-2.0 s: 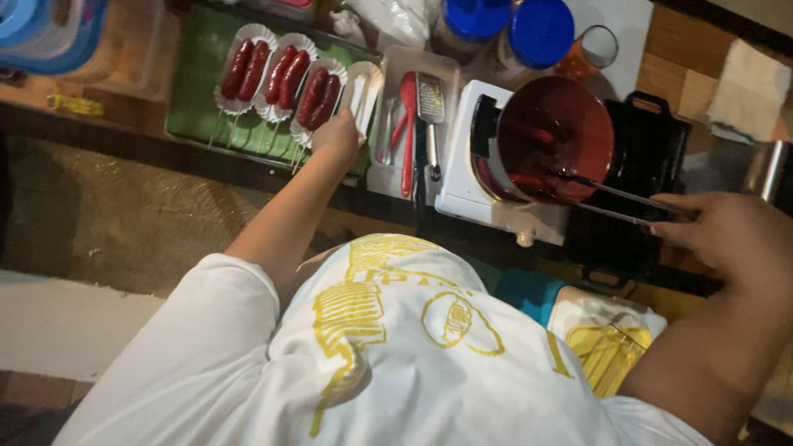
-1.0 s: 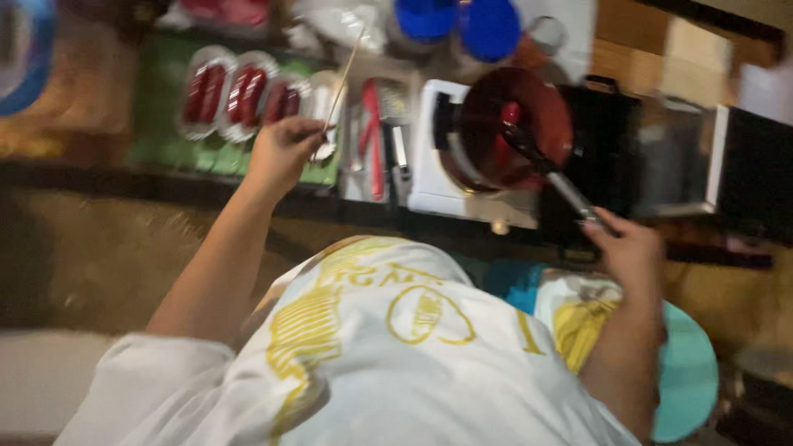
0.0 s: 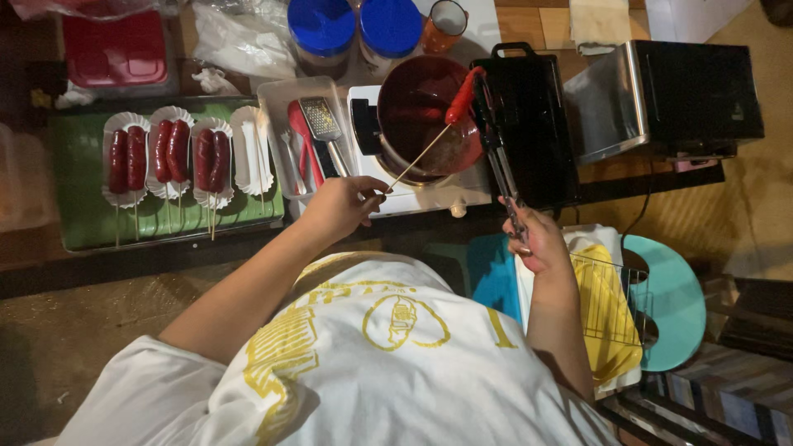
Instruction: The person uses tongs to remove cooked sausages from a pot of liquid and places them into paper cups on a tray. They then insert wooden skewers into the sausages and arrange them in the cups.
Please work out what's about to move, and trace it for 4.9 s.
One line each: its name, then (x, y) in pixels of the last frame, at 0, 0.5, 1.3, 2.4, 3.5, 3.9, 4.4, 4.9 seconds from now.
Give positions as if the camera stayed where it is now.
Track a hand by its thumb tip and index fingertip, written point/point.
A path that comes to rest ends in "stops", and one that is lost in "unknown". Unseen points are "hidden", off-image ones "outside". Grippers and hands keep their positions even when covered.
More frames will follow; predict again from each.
metal tongs with black tips: (498, 159) (498, 158) (489, 159) (493, 161) (486, 164) (484, 160) (478, 155) (445, 148)
red sausage: (463, 97) (464, 94) (450, 98) (443, 123) (439, 117) (431, 119) (404, 120) (315, 127)
wooden skewer: (418, 157) (416, 156) (407, 152) (407, 160) (401, 162) (393, 162) (372, 164) (299, 184)
left hand: (383, 201)/(387, 191) (383, 200)/(388, 189) (385, 186)/(391, 174) (386, 183)/(393, 171) (390, 186)/(394, 174) (381, 184)/(385, 173) (367, 180)/(371, 170) (297, 201)/(297, 189)
right hand: (521, 203)/(503, 201) (523, 203)/(503, 201) (512, 214)/(501, 212) (510, 216)/(505, 205) (506, 217)/(492, 208) (503, 220)/(497, 206) (495, 208)/(486, 209) (477, 195)/(468, 197)

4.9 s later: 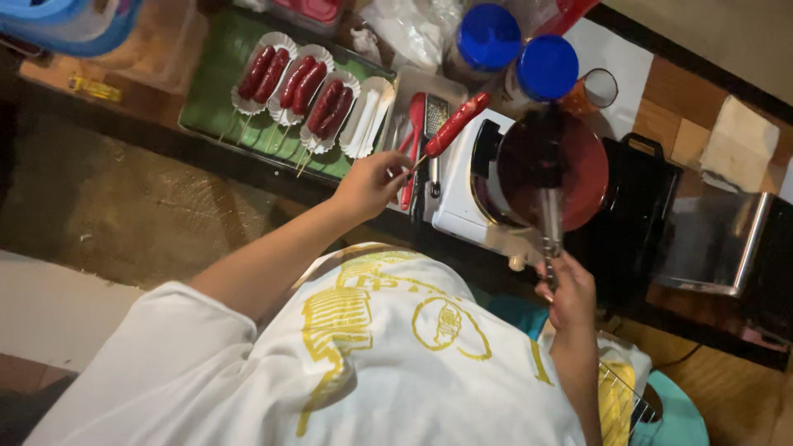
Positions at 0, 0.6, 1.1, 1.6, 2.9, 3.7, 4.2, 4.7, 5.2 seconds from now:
metal tongs with black tips: (550, 201) (529, 207) (532, 227) (535, 227) (538, 171) (545, 183) (547, 193) (558, 184) (539, 194)
red sausage: (456, 124) (501, 161) (511, 178) (513, 180) (322, 87) (331, 92) stops
wooden skewer: (418, 164) (468, 175) (492, 183) (490, 185) (294, 119) hidden hidden hidden (317, 141)
left hand: (408, 177)/(412, 167) (447, 187)/(456, 181) (460, 191)/(462, 190) (453, 195)/(461, 192) (303, 135)/(300, 130) (303, 128)/(296, 120) (317, 131)/(311, 120) (320, 129)/(317, 114) (311, 127)/(320, 116)
right hand: (557, 256)/(546, 254) (530, 268)/(519, 265) (529, 285)/(521, 278) (530, 282)/(527, 273) (532, 233)/(538, 222) (562, 230)/(583, 204) (568, 219)/(578, 198) (573, 220)/(593, 198) (562, 240)/(573, 224)

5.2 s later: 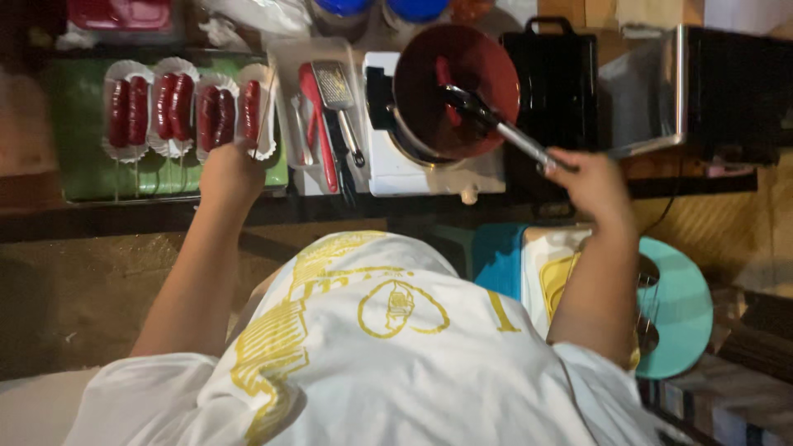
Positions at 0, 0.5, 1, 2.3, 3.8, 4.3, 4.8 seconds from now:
metal tongs with black tips: (508, 131) (532, 150) (532, 166) (521, 169) (536, 173) (547, 174) (547, 177)
red sausage: (447, 90) (514, 69) (542, 78) (527, 86) (501, 125) stops
wooden skewer: (264, 118) (425, 112) (480, 158) (468, 154) (453, 167) stops
left hand: (252, 158)/(256, 142) (373, 180)/(384, 169) (431, 207)/(440, 198) (437, 195)/(445, 186) (430, 195)/(436, 181) stops
right hand: (547, 169)/(551, 148) (545, 202)/(528, 192) (538, 222)/(519, 206) (520, 233)/(510, 224) (543, 229)/(534, 215) (555, 232)/(536, 221) (554, 234)/(540, 221)

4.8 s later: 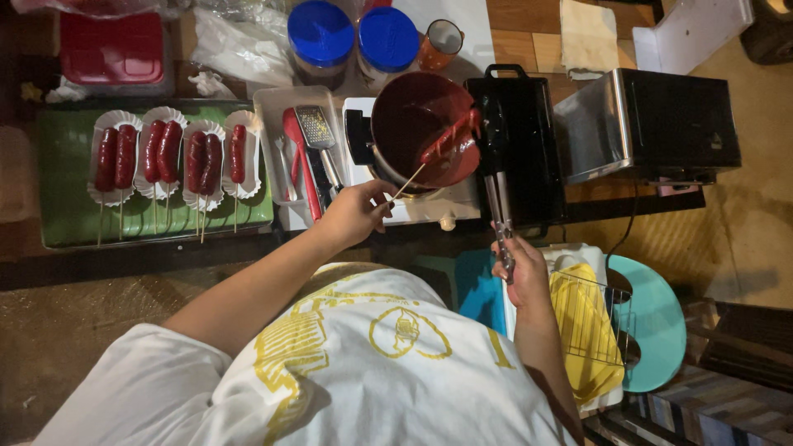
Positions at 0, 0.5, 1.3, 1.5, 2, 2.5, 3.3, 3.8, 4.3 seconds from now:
metal tongs with black tips: (497, 186) (492, 185) (476, 175) (482, 166) (469, 133) (450, 131) (457, 168) (516, 168) (500, 163)
red sausage: (450, 136) (444, 134) (420, 132) (372, 128) (185, 184) (186, 176) (213, 151) stops
wooden skewer: (408, 182) (405, 180) (392, 175) (366, 172) (226, 210) (225, 200) hidden hidden (201, 216)
left hand: (390, 207)/(395, 195) (388, 206)/(392, 195) (378, 200)/(382, 189) (353, 202)/(359, 191) (229, 233)/(224, 224) (242, 219)/(234, 214) (237, 192)/(225, 192) (223, 177)/(216, 163) (164, 175)/(134, 162)
right hand: (510, 236)/(496, 226) (508, 240)/(500, 229) (501, 234)/(493, 223) (498, 218)/(490, 209) (485, 190)/(480, 179) (471, 188)/(471, 172) (470, 218)/(484, 189) (517, 219)/(536, 199) (499, 211)/(523, 187)

